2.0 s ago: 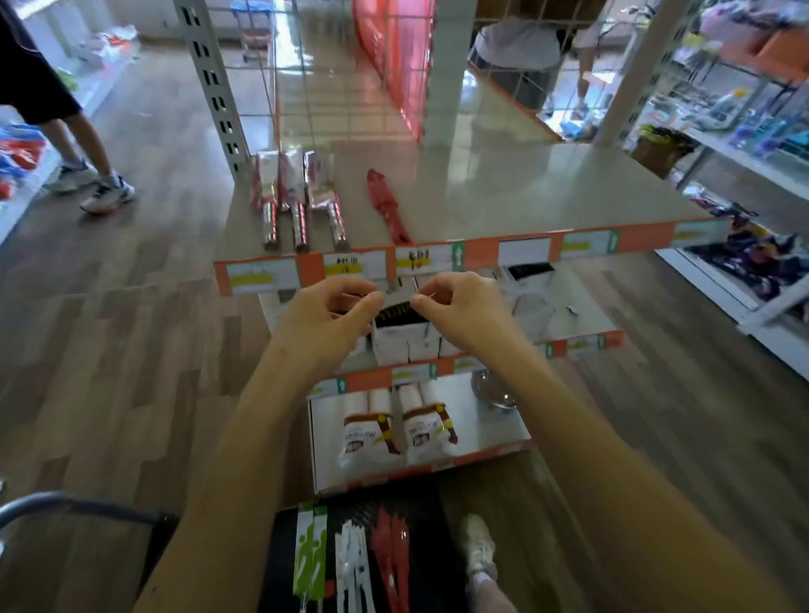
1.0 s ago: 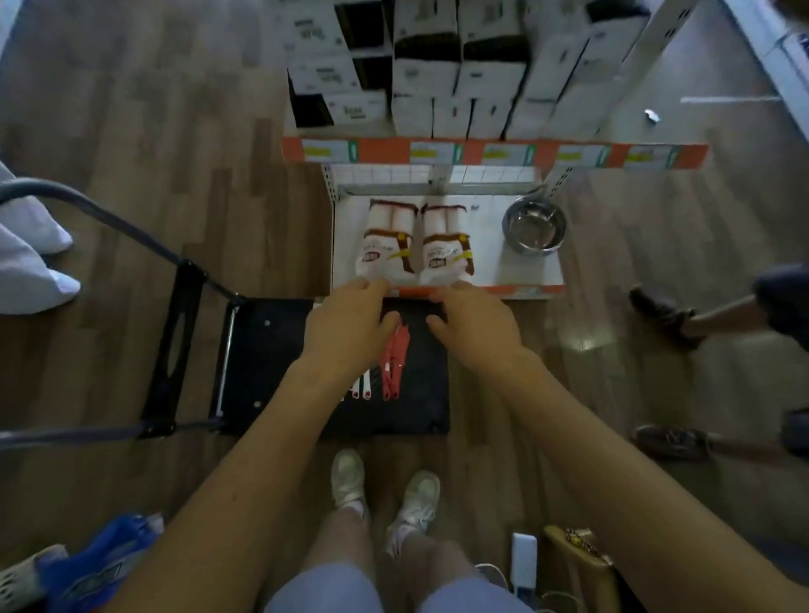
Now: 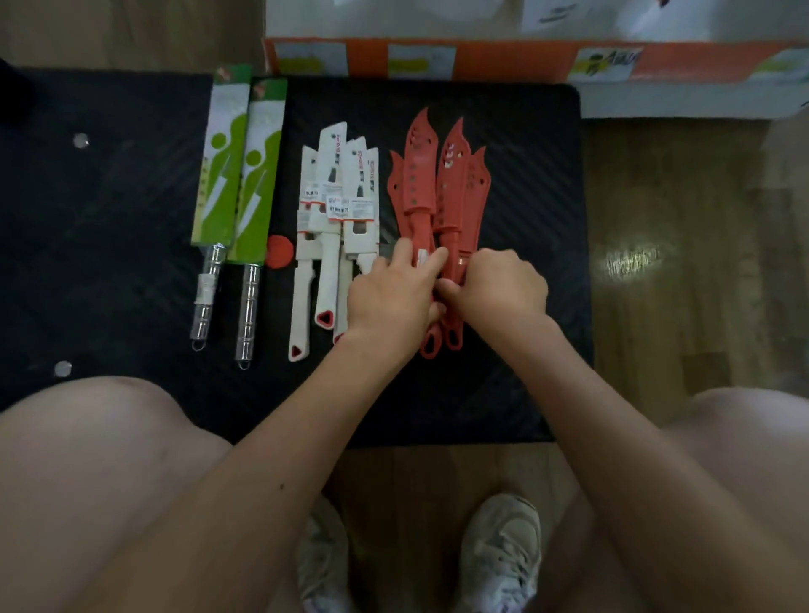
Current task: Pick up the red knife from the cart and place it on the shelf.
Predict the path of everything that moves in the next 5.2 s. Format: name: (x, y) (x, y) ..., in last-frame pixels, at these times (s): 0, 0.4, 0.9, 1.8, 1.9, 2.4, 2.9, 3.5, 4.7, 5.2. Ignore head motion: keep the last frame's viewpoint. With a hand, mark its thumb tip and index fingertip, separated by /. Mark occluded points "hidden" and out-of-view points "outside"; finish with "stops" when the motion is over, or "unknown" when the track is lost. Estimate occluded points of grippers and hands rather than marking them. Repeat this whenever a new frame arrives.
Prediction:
red sheathed knife: (451, 227) (450, 229) (469, 219) hidden hidden hidden hidden hidden hidden hidden
left hand: (446, 291)/(442, 230) (444, 287)/(431, 251) (437, 273)/(432, 266) unknown
right hand: (439, 277)/(465, 285) (447, 273)/(467, 282) (460, 268)/(483, 285) unknown

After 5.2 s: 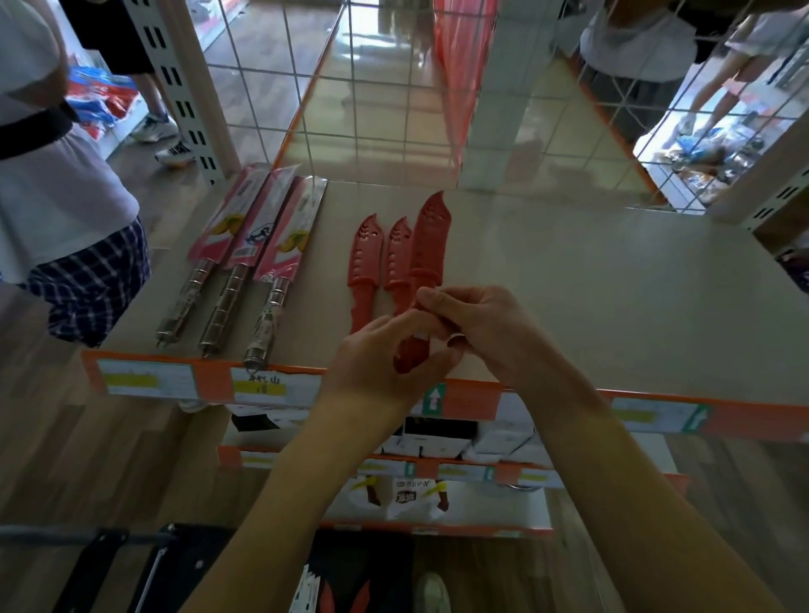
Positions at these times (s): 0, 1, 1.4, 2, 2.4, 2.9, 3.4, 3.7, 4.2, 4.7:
red sheathed knife: (423, 276) (437, 298) (435, 292) stops
left hand: (462, 346)/(458, 335) (410, 324)/(392, 306) (409, 323)/(393, 305) (393, 344)/(381, 329) (324, 504)/(322, 459) outside outside outside outside outside
right hand: (412, 292)/(409, 305) (426, 300)/(441, 308) (427, 296)/(438, 304) (427, 311)/(430, 314) (370, 478)/(385, 465) outside outside outside outside outside

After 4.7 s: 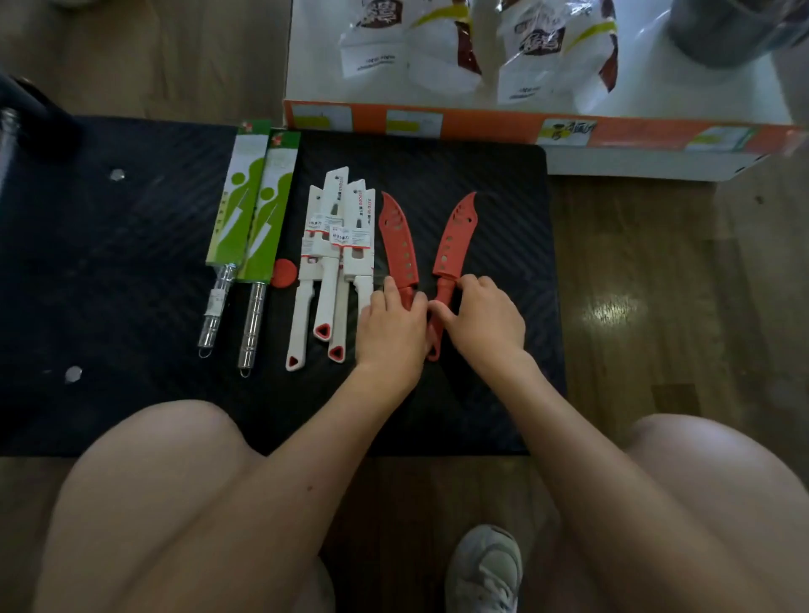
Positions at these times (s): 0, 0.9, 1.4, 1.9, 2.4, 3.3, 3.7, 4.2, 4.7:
red sheathed knife: (403, 265) (404, 218) hidden hidden hidden hidden hidden hidden hidden
red sheathed knife: (447, 272) (473, 225) hidden hidden hidden hidden hidden hidden hidden
left hand: (427, 326)/(416, 287) (408, 271)/(416, 247) unknown
right hand: (430, 298)/(457, 288) (469, 257)/(479, 267) unknown

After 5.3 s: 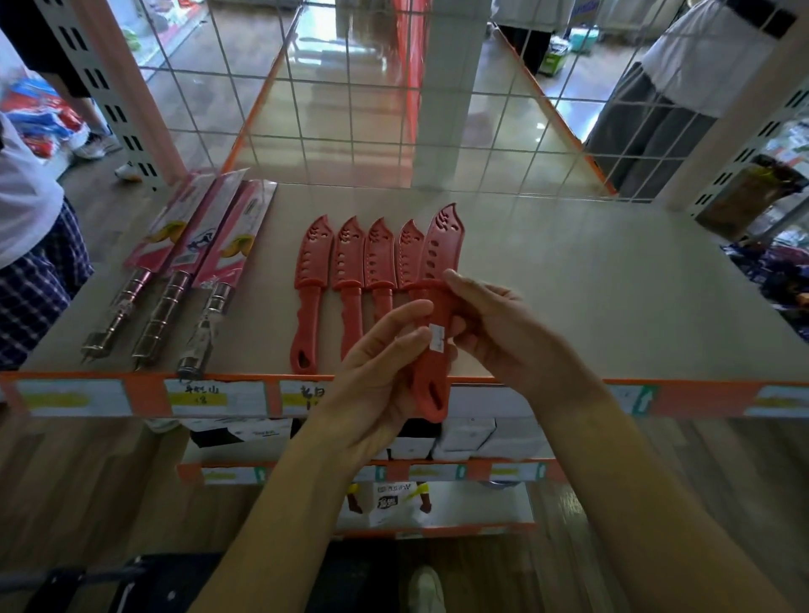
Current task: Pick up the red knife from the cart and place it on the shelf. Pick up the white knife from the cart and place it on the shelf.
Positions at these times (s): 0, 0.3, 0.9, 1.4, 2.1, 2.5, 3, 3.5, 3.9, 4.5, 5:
red sheathed knife: (435, 303) (451, 289) stops
left hand: (429, 333)/(446, 306) (433, 323)/(446, 306) (422, 324)/(424, 319) (431, 322)/(428, 324) (465, 369)/(457, 366) (380, 351)/(369, 335) outside/(233, 563) outside outside outside outside
right hand: (438, 272)/(425, 289) (448, 271)/(440, 282) (440, 274)/(438, 294) (436, 285)/(454, 260) (435, 304)/(445, 278) (451, 295)/(470, 267) (334, 605)/(357, 522) outside outside outside outside

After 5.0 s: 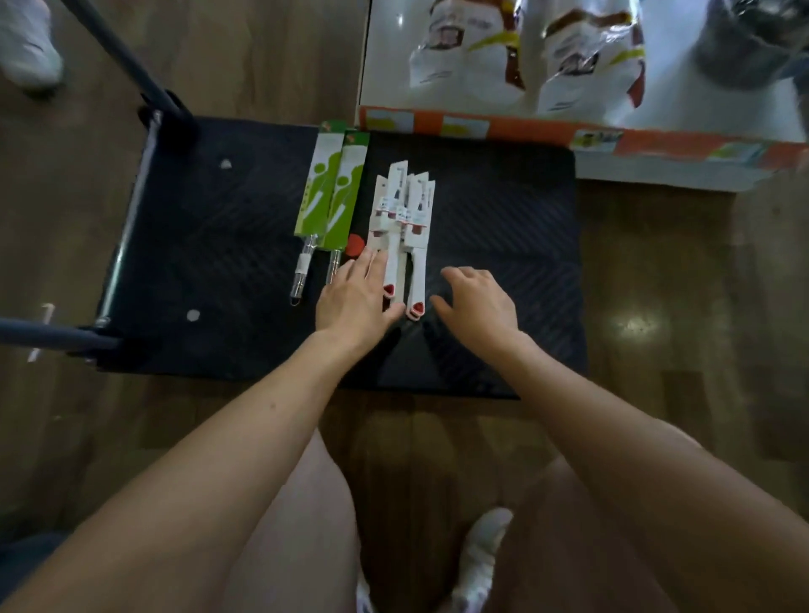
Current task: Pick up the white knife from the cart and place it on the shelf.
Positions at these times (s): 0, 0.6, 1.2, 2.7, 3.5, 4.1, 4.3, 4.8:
left hand: (404, 299)/(379, 239) (397, 285)/(395, 253) (404, 274)/(406, 266) unknown
right hand: (433, 292)/(444, 274) (410, 280)/(429, 278) (421, 282)/(432, 289) unknown

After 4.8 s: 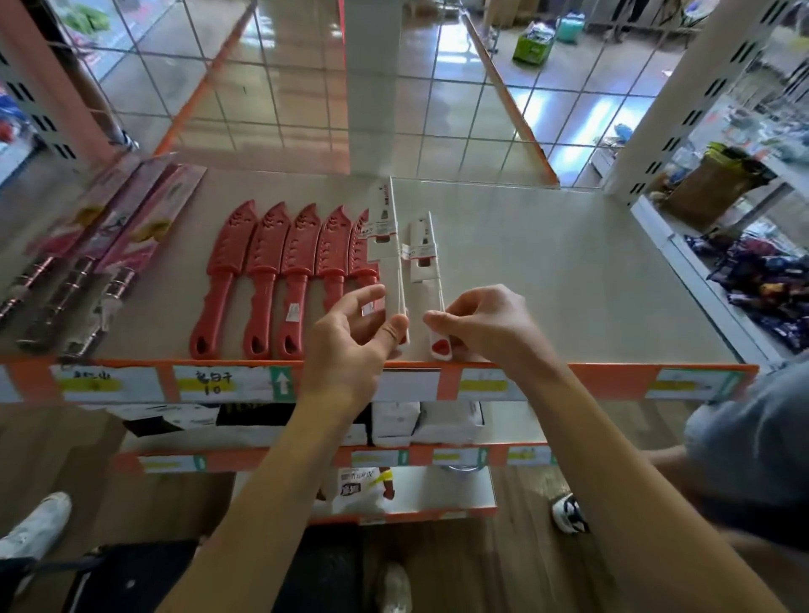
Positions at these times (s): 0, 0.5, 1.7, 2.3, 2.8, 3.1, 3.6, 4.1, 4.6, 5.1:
white knife with label: (389, 259) (434, 274) (462, 283) (462, 283) (464, 282) (460, 277) (460, 277) (460, 277) (460, 277) hidden
left hand: (403, 311)/(386, 280) (451, 333)/(432, 294) (455, 314)/(455, 292) (453, 312)/(455, 294) (456, 312)/(457, 290) (449, 306)/(451, 287) (359, 384)/(361, 346) outside/(203, 556) outside outside
right hand: (420, 310)/(438, 325) (434, 279)/(436, 313) (460, 285)/(468, 301) (458, 288)/(469, 292) (460, 292)/(473, 287) (458, 287)/(468, 271) (391, 366)/(397, 323) outside/(302, 584) outside outside

